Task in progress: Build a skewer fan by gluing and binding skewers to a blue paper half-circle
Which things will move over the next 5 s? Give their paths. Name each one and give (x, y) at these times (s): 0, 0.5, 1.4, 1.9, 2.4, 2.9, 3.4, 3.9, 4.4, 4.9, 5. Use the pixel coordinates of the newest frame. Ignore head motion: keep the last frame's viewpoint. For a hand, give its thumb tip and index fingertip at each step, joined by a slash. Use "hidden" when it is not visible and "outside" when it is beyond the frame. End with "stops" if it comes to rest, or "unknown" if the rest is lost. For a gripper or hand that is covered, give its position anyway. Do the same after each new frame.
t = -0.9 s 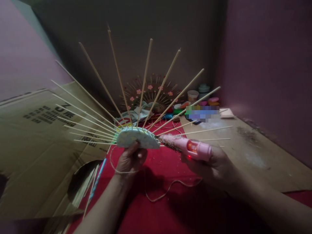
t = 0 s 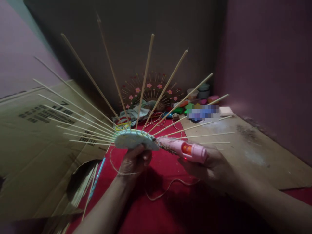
pink hot glue gun: (185, 149) (187, 149) (188, 151) (186, 152) (189, 151) (185, 153) (188, 152) (186, 154) (187, 154) stops
left hand: (146, 146)/(145, 143) (145, 146)/(144, 143) (144, 143)/(140, 142) (144, 143)/(140, 143) (142, 143)/(139, 143) (143, 140)/(140, 145) (141, 140)/(139, 142) (143, 142)/(138, 144) (141, 142)/(137, 144) stops
right hand: (181, 160)/(168, 152) (182, 161)/(170, 155) (182, 162)/(168, 151) (181, 163)/(167, 152) (183, 162)/(169, 146) (181, 163)/(167, 150) (182, 164)/(168, 149) (181, 165)/(167, 150) (182, 165)/(167, 148) stops

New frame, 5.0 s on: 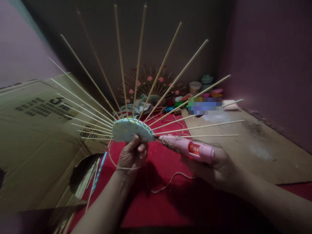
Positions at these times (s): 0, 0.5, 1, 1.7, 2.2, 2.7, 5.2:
blue paper half-circle fan with wooden skewers: (132, 127) (133, 128) (133, 128) (132, 128) (133, 128) (133, 128) (152, 140)
pink hot glue gun: (192, 148) (191, 151) (194, 154) (192, 154) (193, 156) (194, 154) (250, 103)
right hand: (185, 161)/(168, 142) (184, 161)/(167, 147) (186, 163)/(168, 148) (184, 163)/(169, 152) (184, 164)/(174, 160) (185, 162)/(169, 148) (234, 102)/(231, 108)

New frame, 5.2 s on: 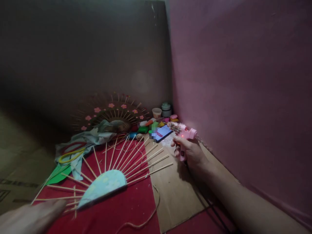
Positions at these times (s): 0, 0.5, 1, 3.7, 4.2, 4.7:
pink hot glue gun: (184, 136) (180, 139) (181, 138) (180, 139) (179, 134) (178, 133)
long translucent glue stick: hidden hidden hidden hidden (117, 182) (156, 199)
right hand: (174, 136)/(174, 140) (171, 140)/(171, 145) (171, 139)/(170, 143) (170, 142)/(171, 145) (175, 141)/(175, 136) (175, 140)/(179, 136)

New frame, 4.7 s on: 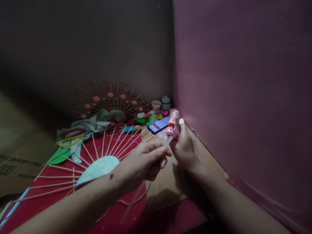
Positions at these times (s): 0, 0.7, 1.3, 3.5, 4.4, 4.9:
blue paper half-circle fan with wooden skewers: (99, 166) (99, 166) (99, 166) (99, 166) (94, 154) (96, 145)
pink hot glue gun: (173, 125) (182, 125) (180, 129) (129, 153) (125, 145) (124, 183)
long translucent glue stick: (142, 184) (160, 195) (162, 192) (180, 168) (165, 173) (158, 233)
left hand: (169, 146)/(171, 153) (175, 150)/(181, 157) (176, 145)/(182, 151) (65, 192)/(73, 183) (73, 169)/(77, 161) (59, 161)/(63, 153)
right hand: (169, 132)/(174, 129) (175, 133)/(181, 131) (174, 140)/(179, 137) (117, 168)/(119, 154) (114, 156)/(114, 153) (107, 193)/(109, 175)

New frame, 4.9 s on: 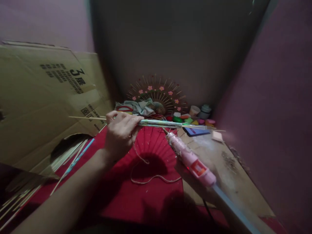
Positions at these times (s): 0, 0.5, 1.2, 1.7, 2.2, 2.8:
blue paper half-circle fan with wooden skewers: (158, 124) (160, 127) (158, 128) (159, 134) (156, 137) (149, 133)
pink hot glue gun: (191, 161) (175, 157) (173, 163) (178, 168) (198, 146) (191, 142)
long translucent glue stick: (236, 211) (217, 208) (214, 212) (216, 213) (254, 188) (249, 183)
left hand: (141, 124)/(145, 120) (143, 130)/(147, 125) (141, 131)/(146, 126) (142, 136)/(147, 123) (138, 139)/(140, 130) (125, 138)/(132, 139)
right hand: (175, 162)/(175, 149) (162, 168)/(170, 167) (160, 172)/(165, 169) (165, 174)/(168, 172) (186, 148)/(181, 140) (182, 142)/(182, 137)

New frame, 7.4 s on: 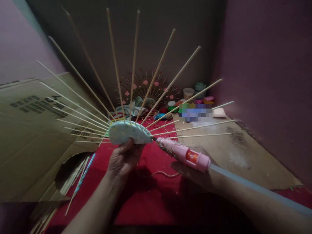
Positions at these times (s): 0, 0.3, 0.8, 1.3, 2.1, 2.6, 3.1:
blue paper half-circle fan with wooden skewers: (129, 130) (129, 130) (129, 130) (129, 130) (129, 129) (130, 131) (132, 137)
pink hot glue gun: (185, 154) (185, 155) (184, 156) (186, 155) (186, 156) (194, 154) (197, 155)
long translucent glue stick: (261, 189) (259, 190) (258, 190) (256, 186) (256, 189) (256, 180) (257, 178)
left hand: (131, 140)/(128, 128) (131, 139)/(127, 125) (132, 138)/(128, 124) (130, 139)/(128, 125) (131, 139)/(128, 125) (134, 140)/(128, 128) (139, 147)/(138, 138)
right hand: (173, 164)/(162, 141) (173, 165)/(161, 145) (173, 167)/(161, 146) (172, 165)/(161, 143) (172, 165)/(160, 145) (175, 164)/(164, 141) (177, 166)/(168, 142)

